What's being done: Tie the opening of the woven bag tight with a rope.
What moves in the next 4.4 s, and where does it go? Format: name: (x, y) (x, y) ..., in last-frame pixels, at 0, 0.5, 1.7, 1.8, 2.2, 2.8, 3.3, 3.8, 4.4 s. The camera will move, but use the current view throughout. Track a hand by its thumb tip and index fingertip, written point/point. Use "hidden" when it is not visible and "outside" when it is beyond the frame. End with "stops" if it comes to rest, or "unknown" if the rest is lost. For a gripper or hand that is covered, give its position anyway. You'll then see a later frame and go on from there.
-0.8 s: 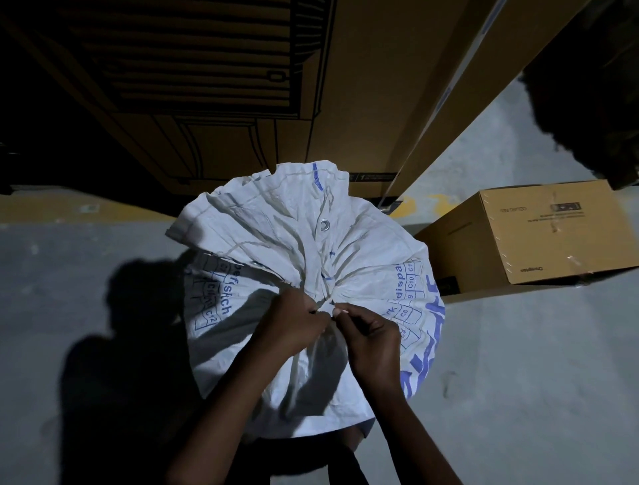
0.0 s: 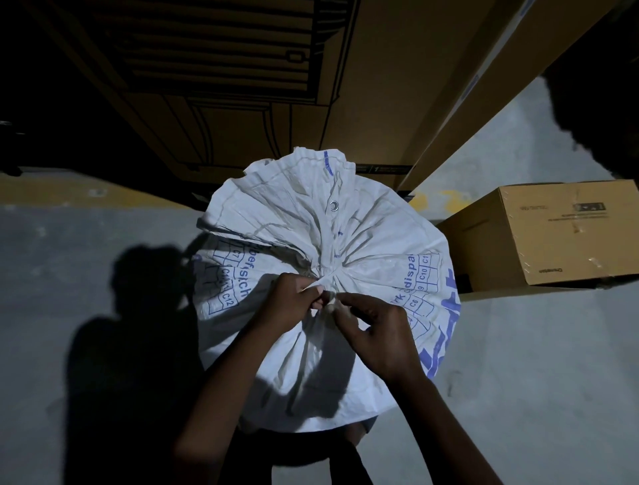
left hand: (317, 289)/(320, 302) (318, 288)/(318, 300) (315, 286)/(318, 293) (316, 285)/(319, 291) (318, 284)/(321, 291) (317, 280)/(320, 294) (320, 284)/(322, 289) (318, 286)/(321, 289) (310, 284)/(314, 279)
right hand: (340, 306)/(333, 299) (334, 308)/(326, 292) (334, 288)/(344, 301) (334, 288)/(343, 301) (337, 293)/(350, 301) (333, 289)/(337, 300) (337, 297)/(332, 293) (320, 286)/(325, 319) (326, 285)/(338, 299)

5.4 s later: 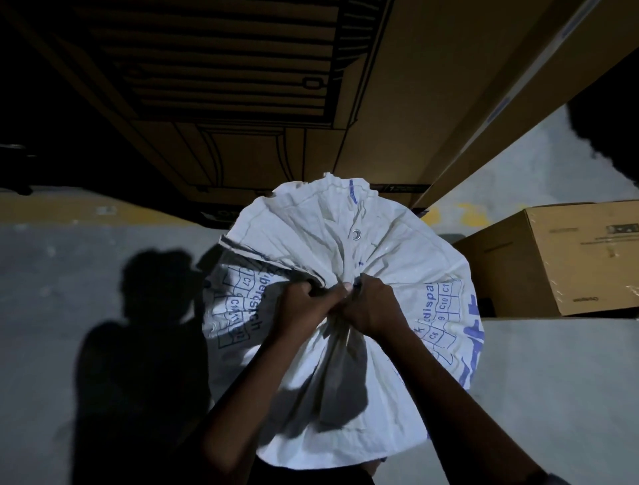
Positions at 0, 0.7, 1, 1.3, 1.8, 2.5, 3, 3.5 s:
white woven sack with blue print: (342, 322) (348, 323) (347, 328) (335, 341) (242, 369) outside outside outside
white tie rope: hidden (359, 335) (374, 342) (367, 378) (323, 419) outside outside outside
left hand: (350, 288)/(337, 298) (364, 335)/(350, 293) (371, 335)/(334, 307) (362, 352)/(342, 327) (307, 395)/(293, 341) outside outside outside
right hand: (330, 299)/(351, 294) (340, 299)/(354, 302) (347, 299)/(361, 307) (347, 321)/(369, 334) (263, 330)/(319, 337) outside outside outside

